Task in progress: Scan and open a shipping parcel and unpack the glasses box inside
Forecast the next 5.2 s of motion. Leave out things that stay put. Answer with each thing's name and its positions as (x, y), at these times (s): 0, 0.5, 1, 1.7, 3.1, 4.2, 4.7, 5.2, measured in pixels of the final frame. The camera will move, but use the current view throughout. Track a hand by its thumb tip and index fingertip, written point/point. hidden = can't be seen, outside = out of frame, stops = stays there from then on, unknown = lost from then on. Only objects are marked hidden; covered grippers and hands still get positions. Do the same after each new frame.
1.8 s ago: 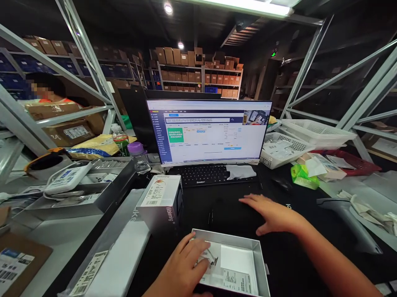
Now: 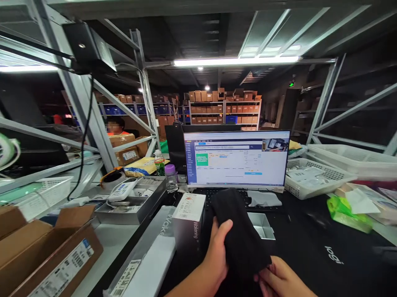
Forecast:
black zippered glasses case: (240, 233) (243, 228) (246, 233) (266, 251) hidden hidden hidden hidden
gray pouch with blue drawstring: hidden hidden hidden hidden (235, 285) (277, 243) (220, 267) (216, 261)
small clear plastic accessory: hidden hidden hidden hidden hidden (286, 221) (264, 216) (247, 279)
left hand: (231, 218)/(227, 211) (231, 214)/(243, 218) (240, 215)/(226, 206) (274, 277)/(258, 221) outside unknown
right hand: (257, 263)/(257, 282) (268, 267)/(269, 292) (285, 263)/(291, 292) (246, 194)/(256, 208) outside (300, 244)/(295, 243) (266, 233)/(264, 239) (255, 281)/(255, 282)

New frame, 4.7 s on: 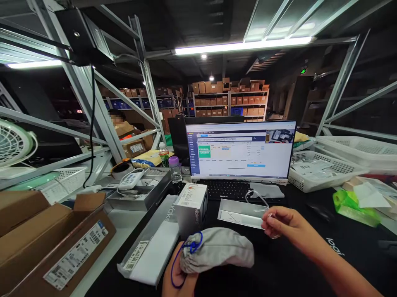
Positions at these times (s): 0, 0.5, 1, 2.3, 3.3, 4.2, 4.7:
gray pouch with blue drawstring: (217, 250) (214, 245) (210, 241) (217, 243) (216, 243) (219, 236) (219, 258)
small clear plastic accessory: (262, 206) (243, 262) hidden hidden hidden hidden hidden
translucent white wrapping tissue: hidden hidden hidden hidden hidden (228, 221) (225, 246)
right hand: (263, 222)/(261, 227) (251, 265)/(251, 266) (267, 281)/(253, 258) (230, 262)/(219, 249) (233, 246)/(246, 253) (234, 218)/(232, 222) (235, 245)/(231, 244)

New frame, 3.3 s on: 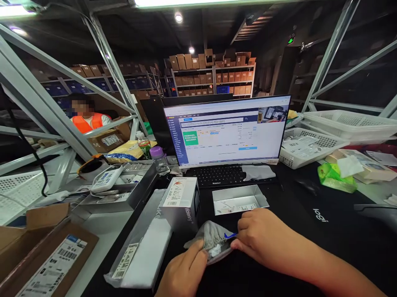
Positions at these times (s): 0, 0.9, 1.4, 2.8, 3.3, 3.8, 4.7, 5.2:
gray pouch with blue drawstring: (212, 242) (215, 237) (217, 268) (215, 238) (212, 248) (208, 259) (174, 270) (174, 270)
mirrored sports sunglasses: hidden hidden hidden (236, 212) (246, 196) (245, 187) (232, 179) (229, 190)
translucent white wrapping tissue: hidden (223, 218) (223, 254) (241, 211) (248, 194) (246, 185) (265, 170) (251, 202)
left hand: (204, 264)/(208, 259) (201, 257)/(208, 258) (214, 254)/(208, 232) (192, 250)/(195, 238) unknown
right hand: (231, 243)/(245, 247) (230, 214)/(228, 218) (234, 250)/(230, 250) (240, 228)/(233, 195) (260, 200)/(251, 176) (261, 186)/(261, 170) (289, 170)/(282, 163) (272, 192)/(261, 184)

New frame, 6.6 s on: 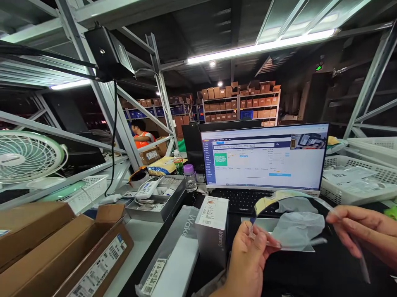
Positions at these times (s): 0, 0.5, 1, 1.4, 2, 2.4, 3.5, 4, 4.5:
mirrored sports sunglasses: (290, 204) (281, 213) (271, 223) (261, 219) (268, 224) (274, 228) (267, 221) (291, 218) (290, 218)
gray cleaning cloth: (297, 205) (297, 205) (297, 205) (297, 205) (297, 205) (298, 200) (301, 243) (298, 247) (282, 242)
left hand: (261, 230)/(260, 238) (289, 257)/(273, 232) (257, 222)/(264, 220) (273, 240)/(268, 230) unknown

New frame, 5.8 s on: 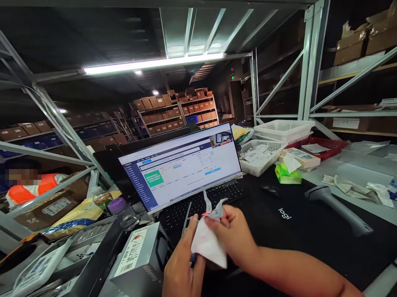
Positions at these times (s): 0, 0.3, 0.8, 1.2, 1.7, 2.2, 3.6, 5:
mirrored sports sunglasses: (202, 219) (198, 222) (194, 226) (192, 238) (200, 254) (200, 260) (198, 276) (203, 276)
gray cleaning cloth: (210, 237) (206, 250) (205, 244) (217, 226) (213, 233) (203, 273) (214, 272) (219, 282)
left hand: (200, 250)/(195, 222) (198, 252)/(191, 221) (192, 252)/(189, 219) (174, 249)/(180, 226) (179, 257)/(190, 236) (185, 261)/(195, 252) (176, 269)/(189, 261) (180, 269)/(192, 263)
right hand: (203, 226)/(228, 232) (201, 237)/(225, 236) (197, 241)/(223, 238) (216, 213)/(243, 213) (219, 235)/(240, 235) (207, 259)/(220, 259) (226, 269)/(236, 256) (231, 278)/(241, 267)

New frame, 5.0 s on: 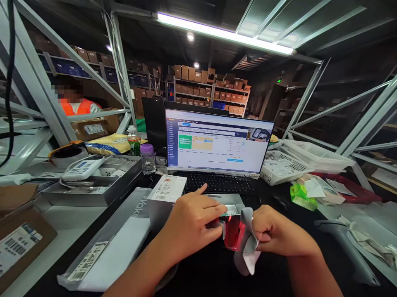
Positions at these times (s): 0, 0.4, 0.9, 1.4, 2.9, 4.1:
mirrored sports sunglasses: (231, 231) (227, 229) (226, 233) (227, 226) (242, 193) (248, 205)
gray cleaning cloth: (248, 241) (240, 230) (231, 242) (234, 233) (243, 216) (265, 213)
left hand: (216, 217)/(227, 217) (213, 216)/(224, 215) (222, 219)/(228, 223) (219, 217)/(226, 216) (229, 217)/(236, 204) (230, 218)/(245, 211)
right hand: (250, 245)/(268, 240) (244, 235)/(264, 234) (238, 237)/(253, 238) (241, 241)/(257, 240) (237, 216)/(262, 231) (265, 192)/(278, 203)

